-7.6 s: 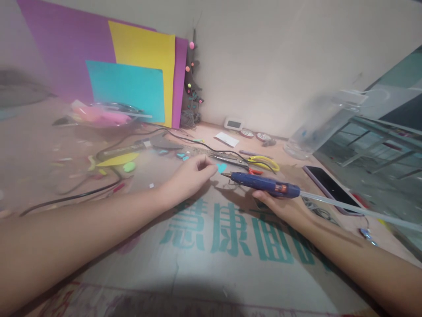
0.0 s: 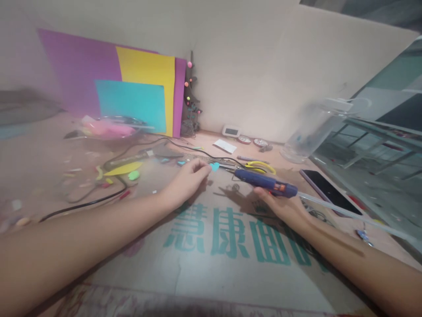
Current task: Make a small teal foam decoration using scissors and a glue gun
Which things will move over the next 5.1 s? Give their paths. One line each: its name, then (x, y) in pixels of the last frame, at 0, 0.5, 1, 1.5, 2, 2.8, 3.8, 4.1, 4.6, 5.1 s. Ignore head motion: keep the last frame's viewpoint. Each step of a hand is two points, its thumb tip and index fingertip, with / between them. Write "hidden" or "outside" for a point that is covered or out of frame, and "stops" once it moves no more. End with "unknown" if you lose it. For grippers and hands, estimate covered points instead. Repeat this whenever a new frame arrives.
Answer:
blue hot glue gun: (266, 183) (283, 135) (257, 138) (242, 140) stops
small teal foam cutout: (215, 166) (228, 186) (226, 182) hidden hidden (234, 199) (228, 186) (228, 189) (228, 191) (227, 187)
gray yarn strand: hidden (246, 199) (246, 199) (246, 199) (246, 194) (245, 186) hidden hidden hidden hidden
left hand: (213, 169)/(209, 175) (223, 186)/(221, 190) (221, 181)/(217, 187) (235, 215)/(235, 214) (234, 220)/(235, 219) (226, 197)/(225, 201) (222, 185)/(218, 190) (221, 187)/(219, 192) (220, 191)/(221, 194) (223, 186)/(218, 192)
right hand: (254, 183)/(256, 189) (272, 144)/(267, 148) unknown

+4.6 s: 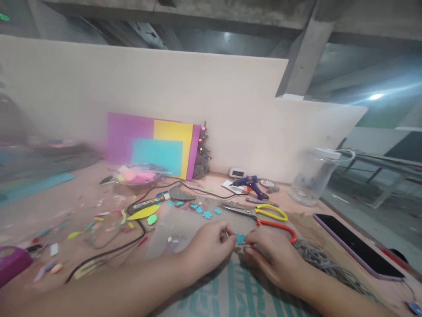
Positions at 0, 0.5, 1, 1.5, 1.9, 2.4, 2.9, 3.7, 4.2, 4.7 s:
small teal foam cutout: (240, 239) (238, 234) (238, 232) (238, 234) (239, 236) (240, 238) (240, 237) (242, 240) (242, 241) (237, 230)
right hand: (251, 248)/(245, 248) (252, 246)/(248, 246) (252, 240)/(245, 240) (250, 239)/(241, 241) (246, 242)/(241, 236) (245, 244)/(241, 233) (244, 241)/(242, 239) (240, 248)/(240, 248) (240, 248)/(241, 250) (253, 224)/(254, 222)

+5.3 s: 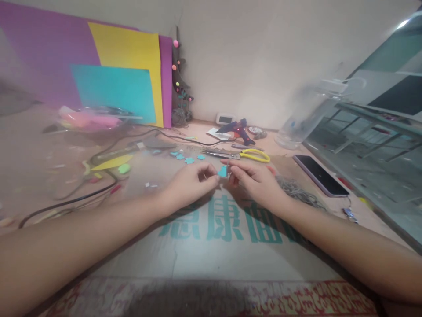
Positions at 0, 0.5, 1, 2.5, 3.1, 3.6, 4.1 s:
small teal foam cutout: (223, 173) (226, 174) (220, 171) (223, 182) (227, 175) (226, 177) (223, 181)
gray yarn strand: (228, 166) (227, 165) (225, 169) (221, 176) (218, 170) (223, 172) (223, 174)
left hand: (218, 178)/(215, 183) (217, 173)/(218, 180) (223, 166)/(223, 180) (217, 178)/(227, 164) (209, 167)/(214, 164) (220, 170)/(220, 172) (221, 175)/(218, 179)
right hand: (231, 167)/(220, 165) (231, 169)/(220, 168) (233, 172)/(220, 172) (225, 184)/(227, 185) (230, 176)/(233, 177) (228, 176)/(232, 178) (227, 183)/(228, 184)

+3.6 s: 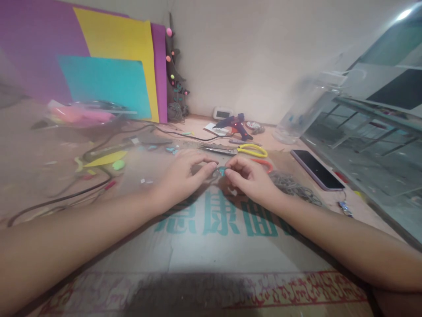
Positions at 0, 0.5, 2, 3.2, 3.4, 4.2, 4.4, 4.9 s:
small teal foam cutout: (222, 172) (220, 176) (219, 179) (220, 177) (215, 164) (217, 162) (218, 165) (219, 170)
left hand: (217, 165)/(216, 167) (217, 170)/(215, 174) (217, 173)/(214, 177) (218, 173)/(213, 177) (213, 161)/(208, 167) (215, 162)/(210, 167) (215, 164)/(210, 170) (218, 169)/(212, 174)
right hand: (225, 172)/(228, 173) (224, 178)/(225, 180) (223, 179)/(223, 181) (224, 174)/(224, 174) (220, 179)/(222, 188) (225, 164)/(226, 166) (224, 164)/(226, 164) (220, 170)/(221, 168)

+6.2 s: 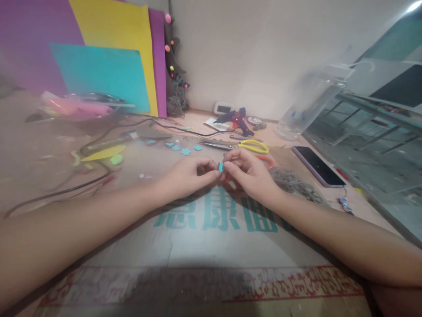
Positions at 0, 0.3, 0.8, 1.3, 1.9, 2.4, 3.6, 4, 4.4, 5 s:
left hand: (222, 174)/(218, 182) (219, 170)/(217, 178) (218, 168)/(214, 175) (219, 164)/(215, 174) (218, 165)/(214, 173) (219, 167)/(215, 177) (219, 166)/(214, 176) (217, 169)/(212, 178) (219, 166)/(213, 177) (217, 169)/(211, 175)
right hand: (222, 163)/(226, 163) (220, 165)/(223, 163) (219, 168)/(224, 168) (219, 168)/(225, 170) (220, 167)/(224, 170) (219, 167)/(225, 173) (218, 170)/(225, 175) (221, 165)/(224, 175) (221, 163)/(222, 168) (222, 163)/(224, 167)

